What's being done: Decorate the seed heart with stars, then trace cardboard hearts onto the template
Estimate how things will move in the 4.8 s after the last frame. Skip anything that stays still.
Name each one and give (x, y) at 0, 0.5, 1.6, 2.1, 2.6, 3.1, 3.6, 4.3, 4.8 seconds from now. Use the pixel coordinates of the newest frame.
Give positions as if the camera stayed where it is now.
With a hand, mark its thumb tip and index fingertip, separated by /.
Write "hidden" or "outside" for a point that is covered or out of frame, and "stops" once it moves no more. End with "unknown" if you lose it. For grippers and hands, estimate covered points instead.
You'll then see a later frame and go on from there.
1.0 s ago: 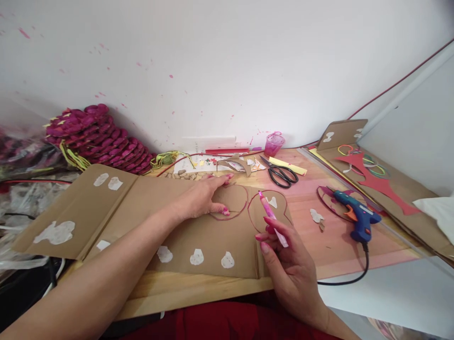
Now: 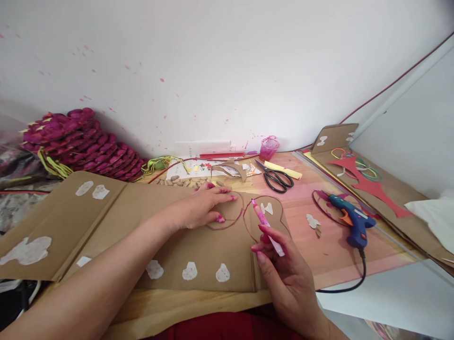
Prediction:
pink marker pen: (267, 227) (268, 227) (268, 233) (236, 238) (220, 231) (219, 235) (236, 234) (264, 258) (275, 255)
cardboard heart cutout: (222, 209) (221, 208) (220, 207) (220, 208) (221, 206) (221, 207) (220, 209) (217, 214) (208, 242)
left hand: (222, 217)/(237, 199) (223, 218)/(241, 199) (223, 219)/(239, 200) (223, 220)/(234, 203) (219, 216)/(235, 202) (221, 218)/(235, 203) (223, 219)/(234, 203) (218, 226)/(233, 206) (212, 256)/(228, 231)
right hand: (263, 255)/(263, 229) (262, 253)/(263, 227) (264, 249)/(262, 225) (240, 238)/(233, 234) (221, 233)/(214, 229) (221, 237)/(213, 237) (239, 236)/(233, 238) (275, 257)/(265, 255) (293, 251)/(282, 250)

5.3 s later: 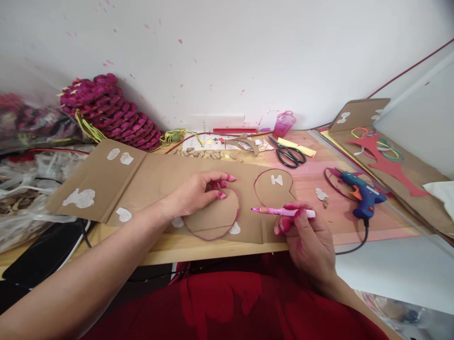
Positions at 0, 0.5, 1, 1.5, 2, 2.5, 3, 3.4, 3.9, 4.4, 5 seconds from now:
pink marker pen: (284, 212) (291, 206) (277, 202) (272, 203) (270, 204) (270, 204) (269, 203) (269, 202) (269, 202) (277, 201) (282, 201)
cardboard heart cutout: (211, 212) (217, 218) (225, 218) (225, 218) (224, 217) (224, 217) (225, 215) (225, 214) (225, 214) (228, 217) (214, 206)
left hand: (227, 194)/(235, 183) (213, 239)/(221, 200) (214, 239)/(228, 212) (211, 237)/(226, 217) (221, 243)/(224, 216) (218, 238)/(225, 218) (219, 237)/(227, 220) (219, 236)/(226, 222) (218, 236)/(222, 225) (222, 243)/(233, 198) (208, 229)/(226, 187)
right hand: (300, 209)/(290, 209) (301, 211)/(292, 206) (274, 220)/(269, 208) (266, 223)/(262, 212) (265, 224)/(261, 212) (265, 223)/(261, 212) (264, 222)/(260, 210) (263, 223)/(260, 210) (263, 222)/(260, 210) (269, 220)/(268, 209) (274, 220)/(273, 209)

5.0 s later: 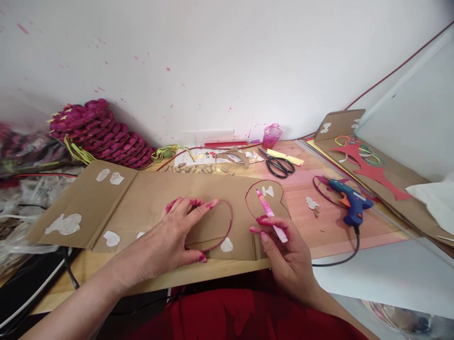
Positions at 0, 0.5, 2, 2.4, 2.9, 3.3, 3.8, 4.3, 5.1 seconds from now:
pink marker pen: (272, 214) (272, 215) (281, 214) stops
cardboard heart cutout: (206, 224) (206, 209) (226, 197) (228, 199) (229, 201) stops
left hand: (200, 249)/(216, 203) (182, 225)/(204, 227) (225, 216)/(224, 204) (228, 219)/(228, 207) (229, 221)/(229, 209) (228, 223)/(229, 211) stops
right hand: (265, 235)/(263, 224) (265, 235)/(264, 224) (277, 228)/(277, 222) stops

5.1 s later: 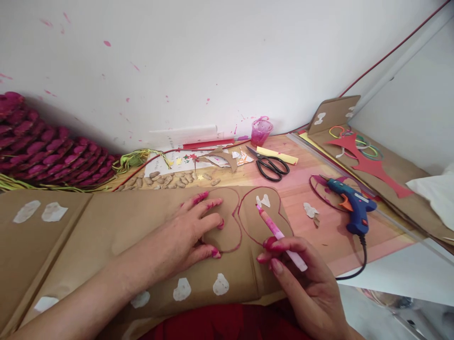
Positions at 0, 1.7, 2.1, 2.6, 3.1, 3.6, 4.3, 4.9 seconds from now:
pink marker pen: (281, 237) (282, 240) (281, 244) (297, 232) (239, 162) (187, 195) (180, 201) (184, 196)
left hand: (216, 249)/(218, 233) (212, 218)/(227, 214) (236, 239)/(231, 210) (230, 237)/(236, 212) (226, 229)/(232, 208) (227, 233)/(230, 213) stops
right hand: (275, 258)/(276, 250) (276, 257)/(276, 250) (280, 255)/(275, 251) (314, 230)/(294, 220) (239, 138)/(241, 155) (179, 189)/(188, 191) (174, 196)/(178, 199) (180, 188)/(182, 193)

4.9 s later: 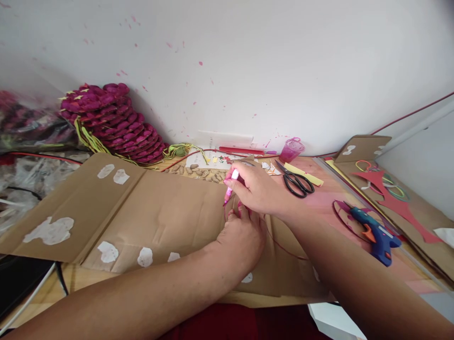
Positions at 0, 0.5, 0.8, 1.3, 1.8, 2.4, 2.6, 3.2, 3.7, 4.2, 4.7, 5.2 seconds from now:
pink marker pen: (231, 188) (231, 186) (235, 185) (246, 178) (254, 177) (264, 178) (269, 178) (279, 185) (284, 192) (285, 199) (285, 210) (281, 218)
right hand: (228, 181)/(230, 185) (228, 178)/(231, 183) (235, 174)/(237, 177) (245, 168)/(245, 171) (254, 168)/(254, 172) (265, 169)/(265, 173) (269, 171)/(268, 176) (279, 178)/(280, 183) (284, 186)/(284, 192) (285, 195)/(284, 199) (284, 206)/(281, 210) (279, 216)/(276, 218)

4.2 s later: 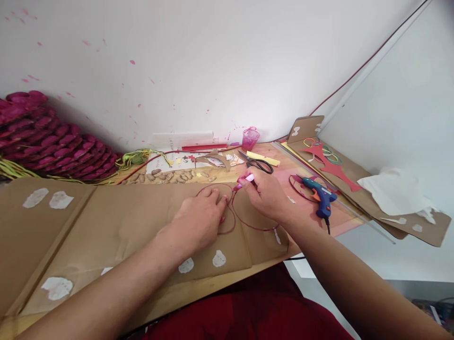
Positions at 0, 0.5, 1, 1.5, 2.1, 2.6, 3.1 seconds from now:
pink marker pen: (243, 182) (243, 192) (241, 200) (243, 196) (243, 197) (244, 198) (250, 207)
right hand: (243, 179)/(243, 183) (242, 189)/(241, 193) (238, 198)/(237, 201) (241, 194)/(240, 200) (242, 194)/(240, 198) (242, 194)/(239, 199) (249, 204)/(249, 210)

